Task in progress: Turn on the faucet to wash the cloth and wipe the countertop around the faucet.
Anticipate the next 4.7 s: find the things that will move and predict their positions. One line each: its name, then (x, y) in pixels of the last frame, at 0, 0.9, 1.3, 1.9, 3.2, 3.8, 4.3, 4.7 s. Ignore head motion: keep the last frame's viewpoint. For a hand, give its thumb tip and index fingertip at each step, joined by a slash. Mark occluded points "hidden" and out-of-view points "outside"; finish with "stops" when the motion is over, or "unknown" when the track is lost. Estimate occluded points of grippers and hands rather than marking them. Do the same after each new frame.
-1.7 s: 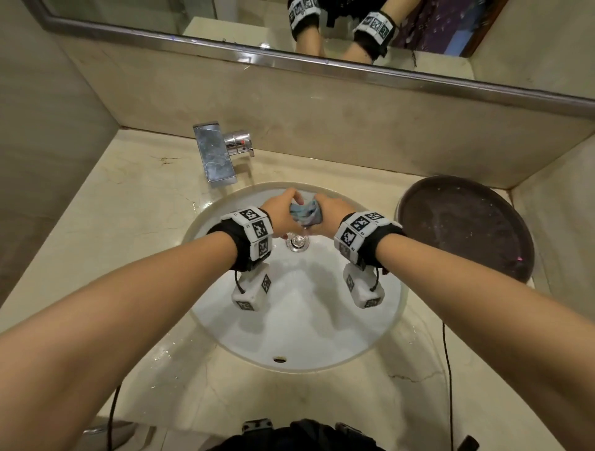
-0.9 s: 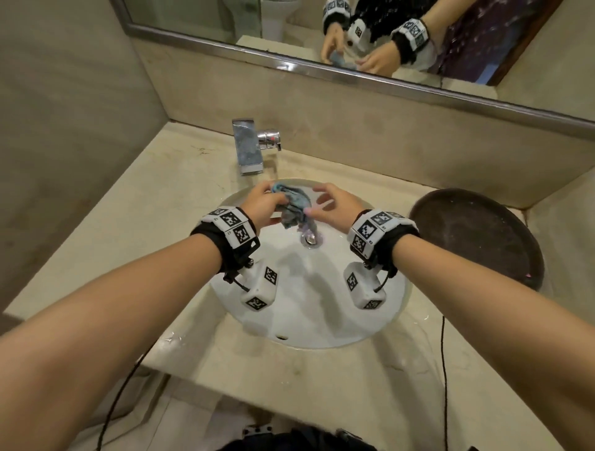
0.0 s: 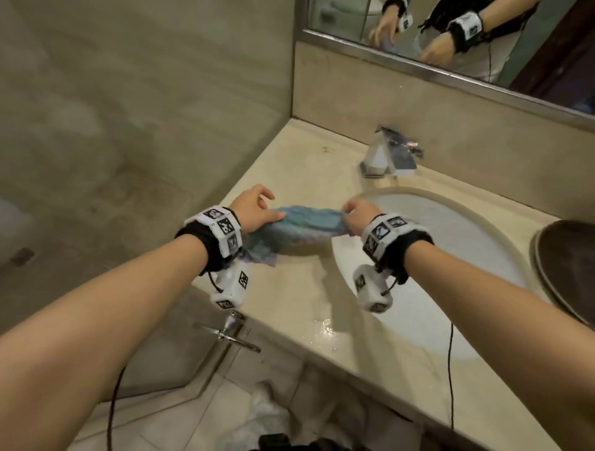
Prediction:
blue and pink patterned cloth: (297, 229) (304, 192) (314, 153) (311, 151) (295, 294) (453, 374) outside outside
left hand: (284, 212)/(276, 205) (281, 207)/(295, 183) (298, 159)/(304, 147) (293, 157)/(300, 146) (266, 306)/(281, 282) (419, 376)/(438, 352) outside/(578, 439) (576, 418)/outside
right hand: (341, 217)/(338, 220) (311, 210)/(314, 197) (321, 166)/(322, 157) (318, 166)/(317, 155) (314, 331)/(306, 302) (471, 427)/(463, 386) outside outside

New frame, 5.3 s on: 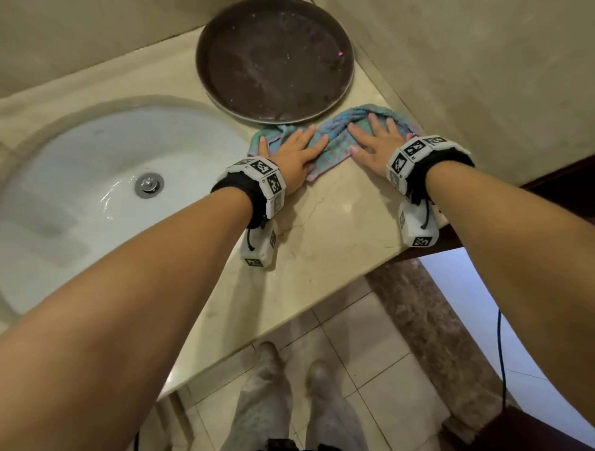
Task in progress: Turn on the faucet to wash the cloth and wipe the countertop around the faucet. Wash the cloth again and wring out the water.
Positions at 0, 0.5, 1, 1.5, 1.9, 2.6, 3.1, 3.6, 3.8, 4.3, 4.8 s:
blue and pink patterned cloth: (335, 136) (333, 156) (299, 229) (212, 222) (83, 108) (54, 90) (100, 77) (157, 62) (157, 76) (99, 204) (2, 233)
left hand: (310, 161)/(326, 135) (303, 186)/(317, 153) (268, 272)/(277, 230) (152, 217)/(168, 202) (15, 118)/(37, 102) (46, 112)/(21, 98) (98, 101)/(80, 78) (139, 96)/(157, 66) (138, 108)/(163, 85) (37, 163)/(56, 154) outside
right hand: (349, 149)/(349, 126) (346, 171)/(346, 144) (317, 243)/(309, 213) (231, 210)/(231, 202) (113, 90)/(119, 87) (79, 110)/(79, 84) (128, 96)/(137, 65) (188, 76)/(183, 62) (187, 87)/(194, 90) (86, 111)/(86, 118) outside

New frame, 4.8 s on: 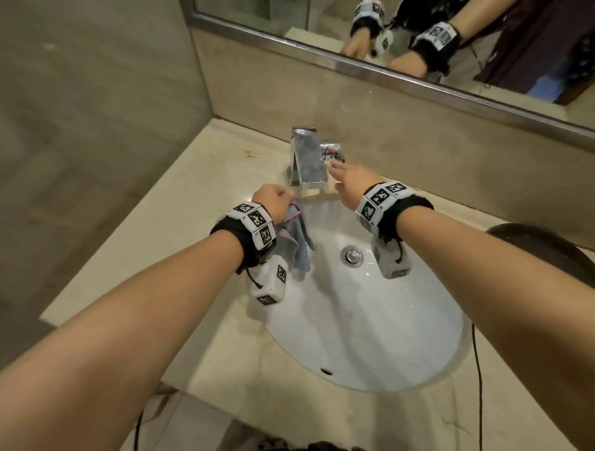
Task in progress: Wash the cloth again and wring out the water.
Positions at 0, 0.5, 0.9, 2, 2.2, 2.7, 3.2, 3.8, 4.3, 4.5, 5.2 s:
blue and pink patterned cloth: (295, 237) (301, 232) (301, 232) (321, 232) (328, 238) (321, 228) (303, 218) (314, 231) (326, 236) (332, 233) (303, 236)
left hand: (290, 191)/(289, 203) (302, 197)/(305, 201) (313, 203)/(311, 197) (301, 182)/(306, 204) (310, 194)/(318, 207) (311, 194)/(325, 208) (301, 198)/(309, 208) (318, 215)/(326, 223) (293, 206)/(295, 213) (315, 201)/(320, 229) (302, 213)/(307, 216)
right hand: (341, 184)/(324, 167) (331, 194)/(330, 173) (309, 221)/(307, 217) (341, 231)/(351, 239) (353, 246)/(363, 249) (329, 207)/(326, 219) (306, 201)/(292, 201) (320, 203)/(316, 208) (342, 206)/(334, 208) (324, 211)/(322, 215) (322, 227)/(306, 212)

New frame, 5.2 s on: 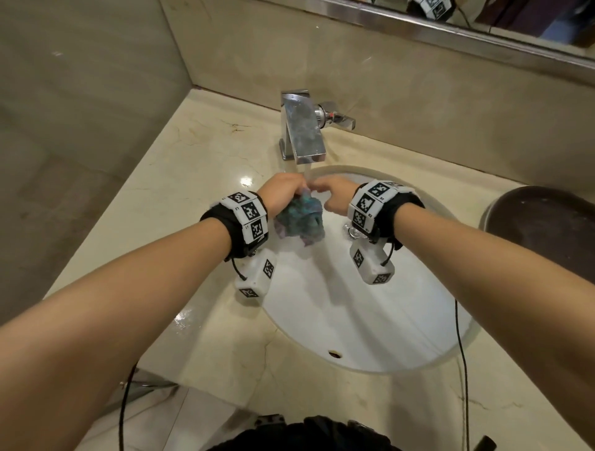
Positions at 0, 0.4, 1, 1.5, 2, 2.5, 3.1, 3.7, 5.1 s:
blue and pink patterned cloth: (301, 217) (310, 206) (312, 208) (314, 211) (319, 207) (311, 202) (313, 205) (297, 209) (306, 207)
left hand: (299, 191)/(305, 195) (298, 205)/(301, 199) (304, 189)/(300, 185) (293, 191)/(295, 180) (298, 176)/(304, 178) (302, 185)/(314, 188) (308, 190)/(320, 195) (296, 191)/(310, 200) (298, 193)/(307, 198)
right hand: (322, 205)/(304, 189) (319, 222)/(329, 207) (323, 205)/(338, 197) (333, 209)/(331, 200) (349, 221)/(347, 210) (313, 192)/(307, 190) (318, 202)/(309, 195) (315, 214)/(301, 207) (311, 194)/(318, 194)

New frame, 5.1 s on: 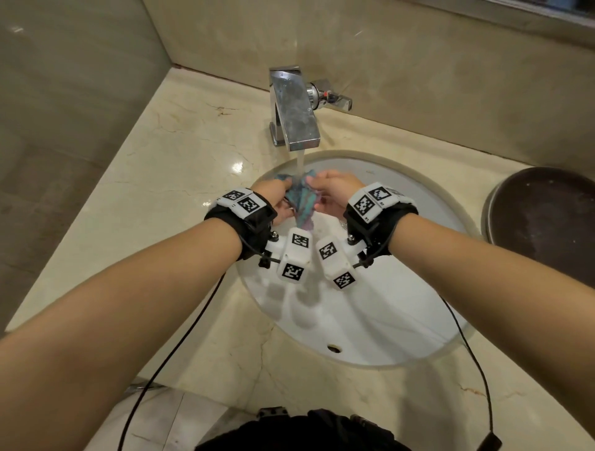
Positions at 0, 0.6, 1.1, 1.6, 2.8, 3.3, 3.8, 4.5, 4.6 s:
left hand: (291, 182)/(301, 187) (298, 181)/(312, 184) (297, 180)/(310, 182) (303, 191)/(300, 204) (273, 200)/(278, 197) (278, 193)/(288, 191) (291, 181)/(304, 182) (287, 177)/(301, 180) (285, 175)/(294, 180)
right hand: (305, 182)/(313, 183) (313, 184)/(318, 181) (304, 186)/(301, 189) (327, 175)/(330, 179) (327, 173)/(317, 178) (291, 187)/(289, 186) (306, 191)/(300, 191) (313, 190)/(301, 192) (316, 180)/(309, 184)

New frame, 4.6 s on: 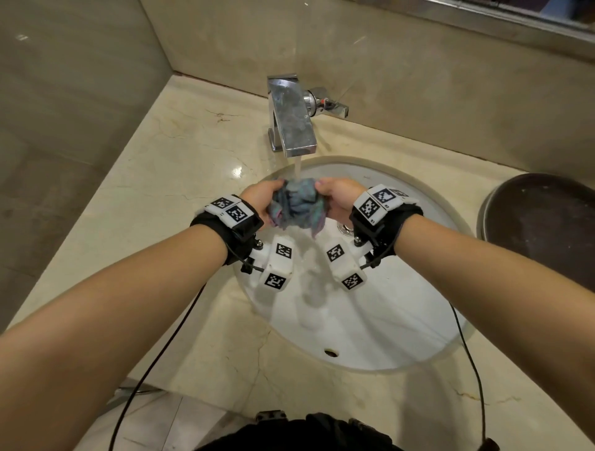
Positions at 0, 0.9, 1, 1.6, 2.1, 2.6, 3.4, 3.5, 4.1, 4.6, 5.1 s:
blue and pink patterned cloth: (298, 205) (306, 205) (305, 207) (303, 207) (309, 201) (302, 204) (305, 190) (311, 193) (296, 197) (320, 197) (342, 190)
left hand: (284, 180)/(292, 186) (289, 204)/(310, 189) (290, 202)/(309, 191) (296, 198)/(303, 189) (303, 183)/(317, 180) (296, 187)/(310, 181) (320, 212)/(297, 184) (308, 206)/(302, 190) (301, 187)/(303, 178) (325, 185)/(333, 176) (326, 206)/(324, 189)
right hand: (314, 185)/(307, 189) (308, 185)/(309, 185) (305, 185)/(306, 184) (306, 186)/(301, 186) (317, 184)/(318, 185) (301, 186)/(294, 184) (295, 172)/(287, 170) (304, 167)/(295, 171) (344, 126)/(334, 122) (322, 237)/(331, 181) (355, 190)/(340, 175)

